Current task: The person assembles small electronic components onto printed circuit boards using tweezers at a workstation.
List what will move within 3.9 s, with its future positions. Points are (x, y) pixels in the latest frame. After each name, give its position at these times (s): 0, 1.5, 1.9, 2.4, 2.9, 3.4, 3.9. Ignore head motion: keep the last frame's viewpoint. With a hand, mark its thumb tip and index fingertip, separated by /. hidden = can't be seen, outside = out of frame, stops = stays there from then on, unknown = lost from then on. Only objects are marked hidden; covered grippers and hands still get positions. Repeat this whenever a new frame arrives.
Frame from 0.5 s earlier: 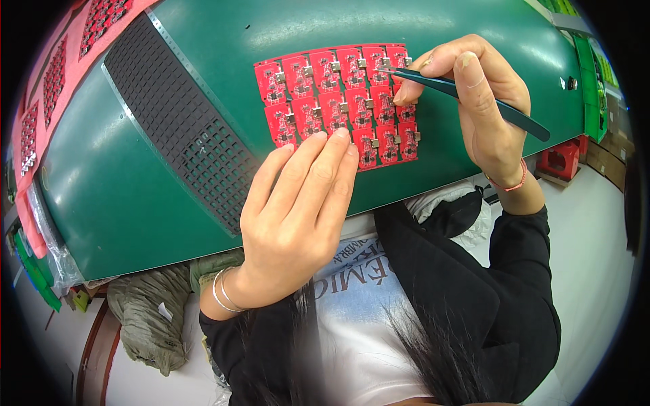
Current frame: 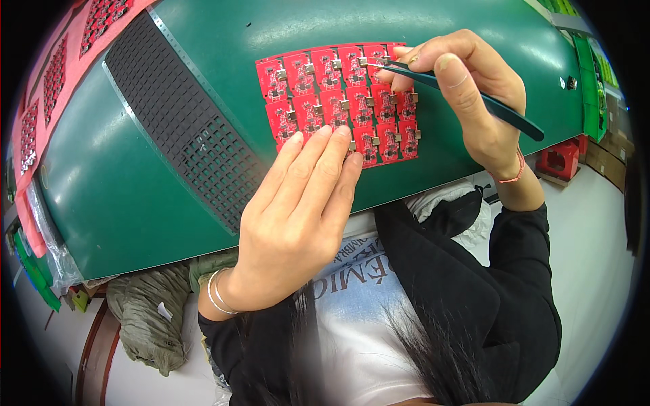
teal tweezers: (462, 92) (312, 57) (262, 51) (268, 54) (267, 66) (257, 39) (255, 59)
red circuit board panel: (341, 107) (301, 119) stops
sheet of small black square pads: (179, 122) (193, 127) (187, 119) (194, 117) stops
left hand: (334, 185)/(345, 155) (214, 176)/(212, 158) (229, 166)/(217, 149) (229, 160)/(223, 140) (226, 164)/(222, 137) (225, 157)/(222, 137) (225, 153)/(221, 138)
right hand: (444, 64)/(415, 64) (217, 69)/(262, 98) (191, 76)/(228, 87) (201, 77)/(236, 86) (198, 82)/(234, 87) (196, 51)/(222, 69) (191, 74)/(224, 87)

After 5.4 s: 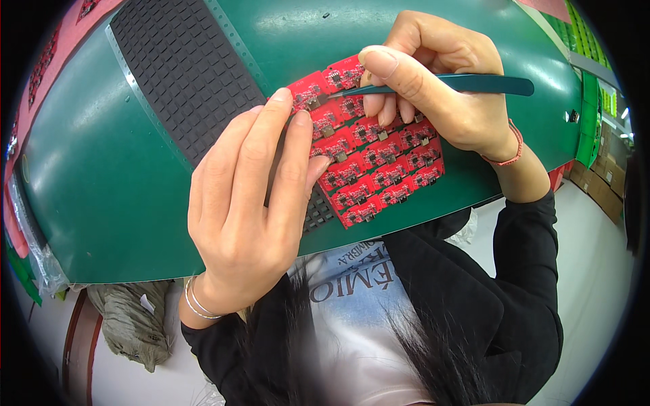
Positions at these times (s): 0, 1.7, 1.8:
teal tweezers: (433, 83) (366, 42) (381, 46)
red circuit board panel: (368, 142) (354, 164) (348, 165)
left hand: (298, 157)/(301, 113) (288, 174)/(272, 147) (288, 174)/(272, 146)
right hand: (368, 60)/(384, 79) (291, 14)/(326, 57) outside/(339, 44)

